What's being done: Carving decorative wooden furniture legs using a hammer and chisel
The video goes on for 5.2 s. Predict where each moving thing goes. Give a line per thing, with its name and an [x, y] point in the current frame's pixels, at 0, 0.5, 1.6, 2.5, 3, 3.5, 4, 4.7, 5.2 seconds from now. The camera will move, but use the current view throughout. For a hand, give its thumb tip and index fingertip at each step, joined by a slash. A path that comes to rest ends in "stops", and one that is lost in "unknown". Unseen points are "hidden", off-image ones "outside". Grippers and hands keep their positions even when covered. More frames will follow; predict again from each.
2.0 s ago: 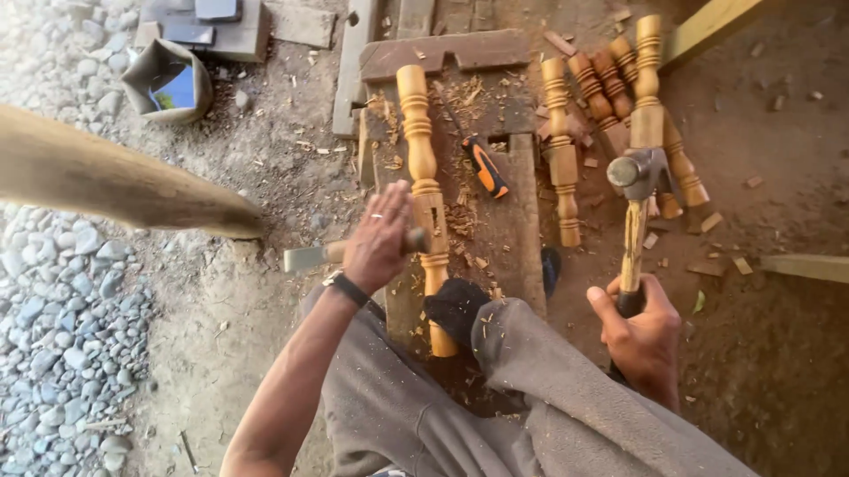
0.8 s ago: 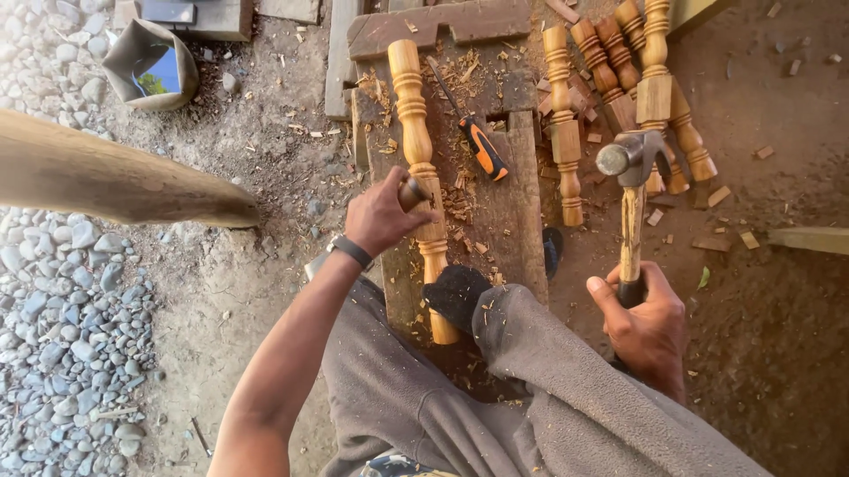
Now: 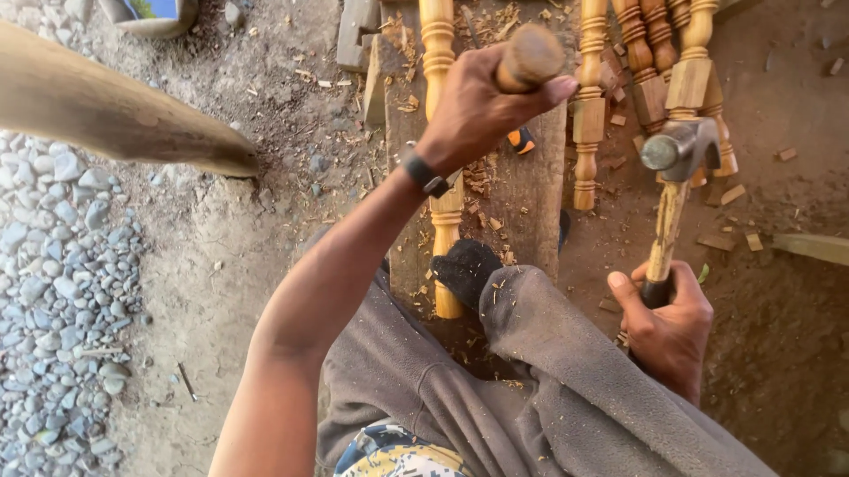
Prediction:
claw hammer with wooden handle: [667, 223] [667, 220] [662, 219] [688, 230] [667, 226] [671, 226] [668, 225] [669, 217] [590, 189]
wooden-handled chisel: [515, 74] [535, 60] [534, 92] [483, 92] [491, 79] [507, 105] [509, 103] [512, 133] [508, 131]
left hand: [563, 93]/[549, 74] [583, 82]/[577, 62] [564, 118]/[559, 96] outside/[511, 8] [541, 96]/[526, 67] [549, 127]/[540, 115] [549, 122]/[544, 106] [547, 155]/[545, 137] [538, 172]/[529, 155]
right hand: [618, 280]/[635, 282] [616, 278]/[634, 277] [613, 276]/[631, 273] [621, 280]/[641, 285] [609, 277]/[630, 279] [609, 276]/[632, 279] [607, 277]/[630, 279] [612, 270]/[635, 275] [610, 243]/[626, 242]

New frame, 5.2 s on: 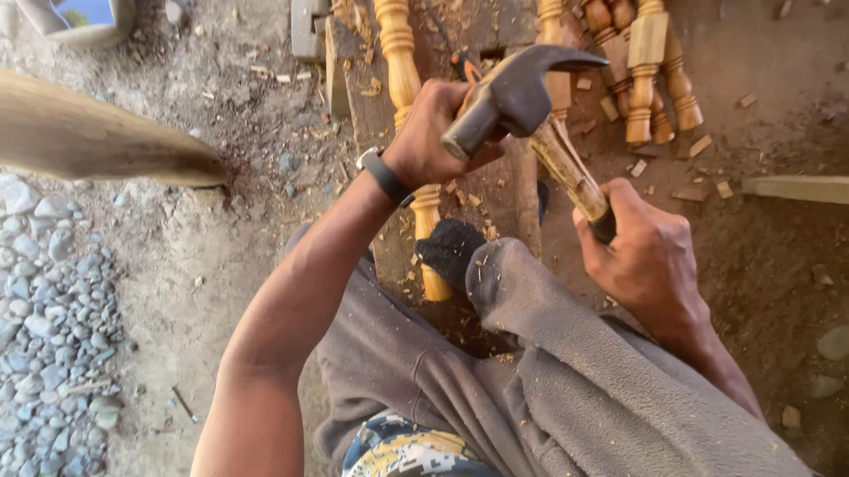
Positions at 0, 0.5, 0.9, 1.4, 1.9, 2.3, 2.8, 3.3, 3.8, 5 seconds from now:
claw hammer with wooden handle: [560, 162] [539, 141] [532, 151] [508, 162] [507, 159] [714, 152] [538, 187] [569, 177] [575, 191] [617, 214]
wooden-handled chisel: [470, 111] [452, 137] [447, 140] [440, 144] [434, 146] [439, 160] [450, 148] [448, 150] [482, 195] [479, 137]
left hand: [505, 150]/[494, 134] [492, 143]/[474, 148] [486, 148]/[460, 153] [466, 152]/[466, 140] [464, 135]/[448, 150] [479, 155]/[456, 169] [479, 177]/[481, 142] [479, 163]/[460, 164] [502, 204]/[495, 191] [515, 159]/[511, 142]
right hand: [585, 213]/[601, 211] [579, 214]/[587, 182] [587, 213]/[592, 181] [561, 219]/[560, 211] [556, 215]/[552, 174] [637, 215]/[655, 204] [544, 241]/[548, 229] [555, 243]/[564, 244] [567, 255]/[582, 254] [588, 264]/[604, 274]

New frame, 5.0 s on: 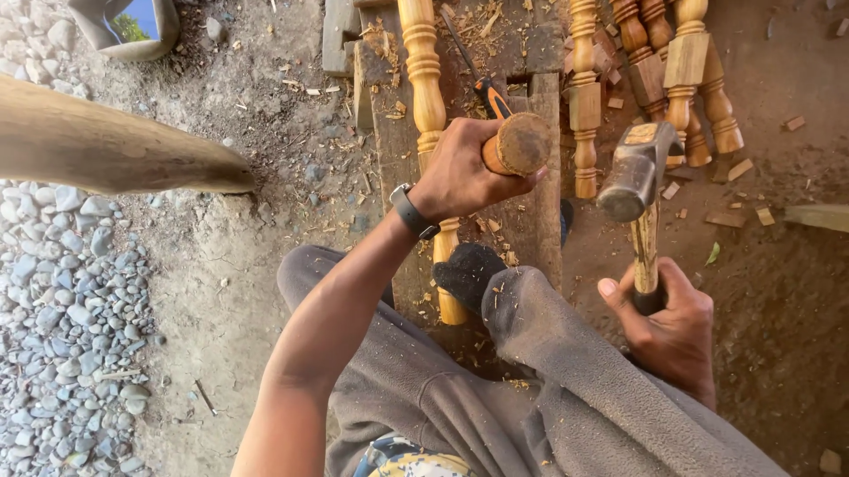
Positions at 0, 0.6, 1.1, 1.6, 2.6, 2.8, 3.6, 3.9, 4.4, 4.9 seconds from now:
claw hammer with wooden handle: [643, 238] [647, 238] [583, 218] [575, 203] [668, 198] [676, 204] [667, 210] [667, 210] [604, 196] [598, 194]
wooden-handled chisel: [499, 154] [500, 173] [482, 174] [467, 175] [495, 144] [503, 139] [499, 136] [499, 137] [506, 148] [489, 144]
left hand: [535, 179]/[533, 160] [531, 199]/[533, 166] [515, 201]/[520, 179] [505, 207]/[493, 192] [538, 170]/[523, 165] [540, 166]/[530, 156] [535, 161]/[519, 149] [535, 160]/[518, 149] [542, 183]/[536, 162] [527, 188]/[518, 168]
right hand: [609, 290]/[626, 302] [612, 286]/[629, 302] [622, 253]/[627, 259] [627, 248]/[637, 240] [614, 253]/[633, 264] [617, 252]/[635, 267] [612, 258]/[633, 270] [613, 258]/[633, 270] [636, 241]/[644, 245] [636, 250]/[647, 247]

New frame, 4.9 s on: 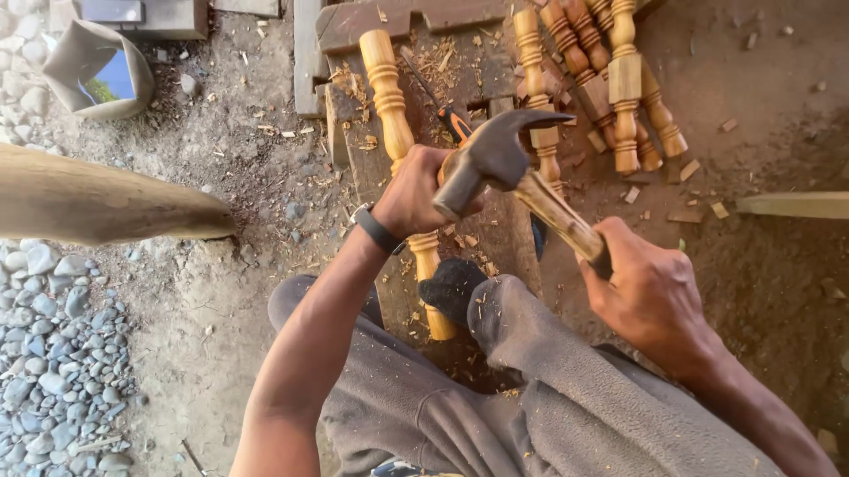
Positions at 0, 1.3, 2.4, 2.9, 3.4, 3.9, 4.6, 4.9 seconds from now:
claw hammer with wooden handle: [550, 208] [567, 199] [562, 204] [549, 193] [542, 197] [557, 193] [543, 198] [544, 196]
wooden-handled chisel: [448, 171] [393, 197] [332, 307] [346, 279] [360, 252] [372, 227] [398, 202] [397, 204]
left hand: [485, 207]/[477, 190] [447, 202]/[423, 210] [346, 308]/[331, 306] unknown
right hand: [590, 255]/[598, 251] [548, 261]/[560, 268] [548, 262]/[559, 266] [535, 259]/[547, 263] [533, 257]/[542, 259] [543, 259]/[555, 259] [537, 257]/[547, 258] [538, 259]/[547, 257]

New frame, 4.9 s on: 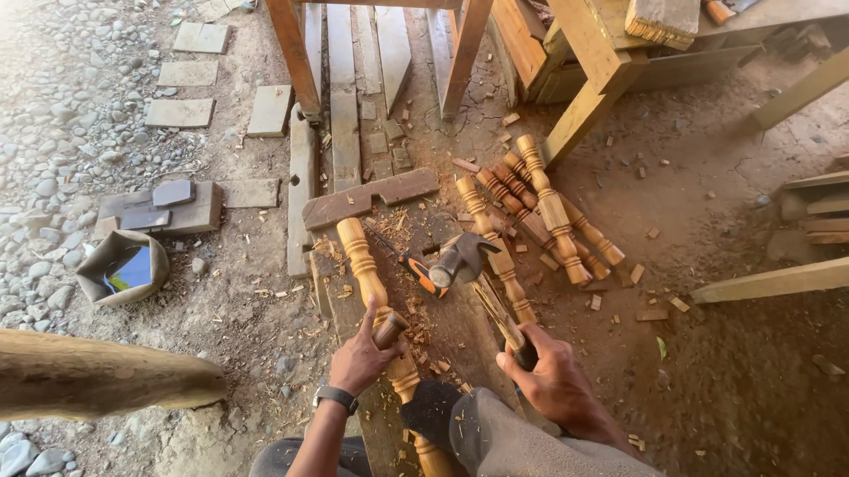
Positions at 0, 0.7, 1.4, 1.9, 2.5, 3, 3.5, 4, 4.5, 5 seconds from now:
claw hammer with wooden handle: [492, 306] [491, 304] [539, 308] [532, 308] [528, 310] [524, 313] [523, 312] [521, 316] [518, 318] [488, 331]
wooden-handled chisel: [381, 338] [382, 333] [337, 323] [344, 327] [355, 353] [350, 342] [364, 361] [364, 357] [369, 353] [369, 348]
left hand: [405, 346]/[372, 298] [402, 345]/[372, 298] [355, 304]/[352, 306] [361, 307]/[358, 313] [378, 332]/[375, 334] [373, 327]/[361, 319] [387, 342]/[382, 344] [388, 339]/[380, 340] [395, 334]/[390, 340] [399, 334]/[388, 329]
right hand: [502, 362]/[508, 359] [502, 360]/[508, 358] [529, 365]/[542, 365] [524, 365]/[536, 365] [524, 365]/[539, 370] [525, 369]/[536, 367] [526, 370]/[537, 368] [524, 373]/[534, 368] [524, 374]/[532, 368] [505, 373]/[515, 368]

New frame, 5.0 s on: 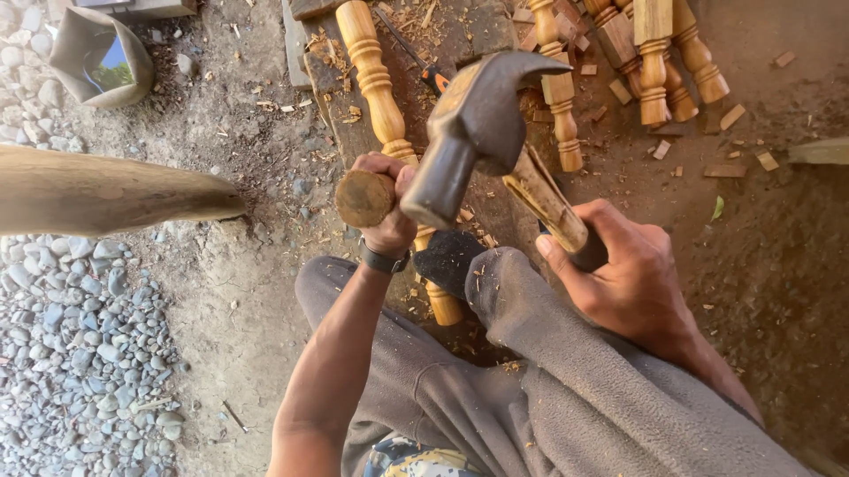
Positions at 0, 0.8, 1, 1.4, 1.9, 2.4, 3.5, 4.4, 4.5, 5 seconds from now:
claw hammer with wooden handle: [537, 192] [517, 198] [510, 213] [486, 231] [488, 185] [504, 192] [551, 180] [479, 268] [464, 228] [475, 212]
wooden-handled chisel: [375, 193] [352, 218] [340, 207] [359, 221] [386, 240] [415, 260] [367, 218] [376, 235] [377, 236] [385, 216]
left hand: [415, 179]/[400, 172] [362, 171]/[355, 181] [362, 184]/[362, 181] [404, 196]/[392, 169] [433, 170]/[410, 162] [431, 205]/[427, 197] [394, 192]/[396, 202] [462, 188]/[439, 141] [412, 194]/[411, 187] [419, 203]/[408, 197]
right hand: [548, 248]/[563, 246] [547, 260]/[559, 244] [547, 261]/[557, 252] [558, 230]/[573, 232] [581, 211]/[579, 211] [564, 233]/[578, 224] [546, 247]/[562, 249] [540, 248]/[559, 262] [539, 232]/[552, 233] [560, 230]/[552, 216]

